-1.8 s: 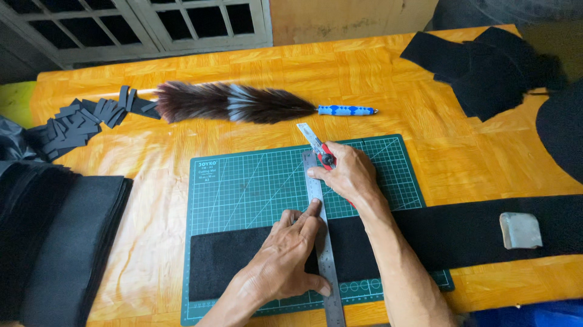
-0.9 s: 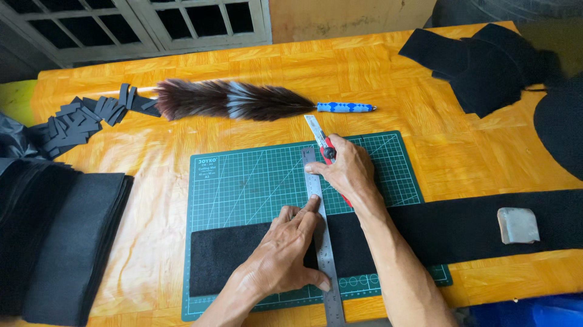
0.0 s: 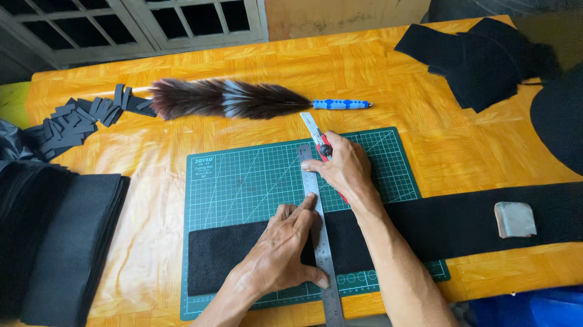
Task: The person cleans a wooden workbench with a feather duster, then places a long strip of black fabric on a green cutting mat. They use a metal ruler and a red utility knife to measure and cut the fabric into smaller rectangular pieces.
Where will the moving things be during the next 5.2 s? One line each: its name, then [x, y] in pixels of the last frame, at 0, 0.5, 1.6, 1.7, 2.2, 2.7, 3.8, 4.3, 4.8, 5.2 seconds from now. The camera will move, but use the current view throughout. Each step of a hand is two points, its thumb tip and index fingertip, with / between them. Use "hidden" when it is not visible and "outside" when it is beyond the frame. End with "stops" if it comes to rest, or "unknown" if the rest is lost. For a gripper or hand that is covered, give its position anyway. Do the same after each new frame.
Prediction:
red utility knife: [324, 150] [324, 150] [324, 152] [323, 153] [336, 151] [377, 266] [331, 250] [324, 255] [327, 271] hidden
right hand: [301, 167]/[325, 154] [301, 166]/[326, 156] [301, 166]/[319, 148] [302, 167]/[319, 148] [318, 141]/[327, 145] [369, 255]/[375, 214] [326, 262]/[331, 223] [322, 270]/[328, 228] [330, 290]/[332, 246] [331, 314]/[336, 268]

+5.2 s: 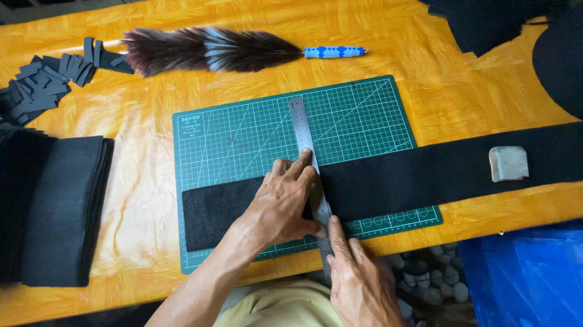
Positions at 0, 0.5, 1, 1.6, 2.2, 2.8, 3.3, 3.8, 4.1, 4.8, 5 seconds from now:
red utility knife: hidden hidden hidden [344, 210] [322, 202] [322, 213] [338, 225] [356, 238] [369, 247] [361, 207] [361, 206]
right hand: [328, 260]/[331, 218] [331, 275]/[337, 233] [336, 287]/[340, 243] [336, 224]/[344, 181] [321, 215]/[324, 176] [321, 228]/[324, 188] [328, 265]/[333, 221] [339, 287]/[341, 241] [334, 257]/[376, 207] [334, 232]/[369, 179] [334, 233]/[369, 181]

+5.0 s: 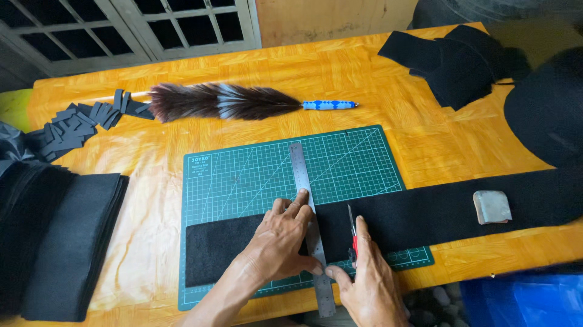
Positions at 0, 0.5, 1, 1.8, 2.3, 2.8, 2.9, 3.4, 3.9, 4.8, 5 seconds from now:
red utility knife: [354, 243] [348, 243] [322, 237] [316, 238] hidden hidden hidden [332, 240] [316, 236] hidden hidden
right hand: [329, 270]/[361, 219] [335, 255]/[349, 213] [316, 248]/[321, 211] [316, 252]/[318, 213] [321, 282]/[323, 239] [331, 317]/[329, 274] [337, 320]/[333, 281] [323, 251]/[329, 212] [314, 249]/[318, 209] [323, 298]/[326, 251] [327, 314]/[329, 265]

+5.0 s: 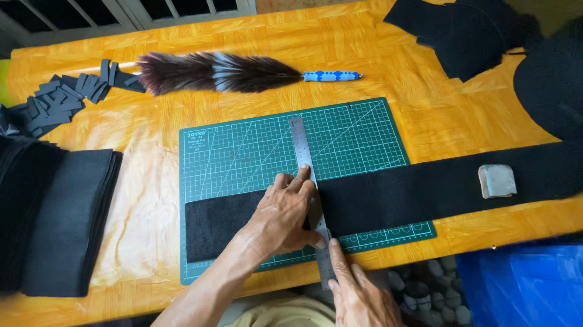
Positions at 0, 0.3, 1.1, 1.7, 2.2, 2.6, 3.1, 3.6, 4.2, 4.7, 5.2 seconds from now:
red utility knife: hidden hidden [329, 214] [319, 213] [318, 216] [317, 220] hidden hidden hidden [385, 196] [360, 124]
right hand: [329, 287]/[331, 239] [335, 298]/[335, 252] [324, 226]/[329, 188] [319, 225]/[321, 186] [319, 233]/[321, 191] [322, 241]/[322, 198] [324, 257]/[324, 213] [326, 277]/[327, 228] [338, 310]/[335, 257] [372, 210]/[386, 167] [353, 142]/[352, 108]

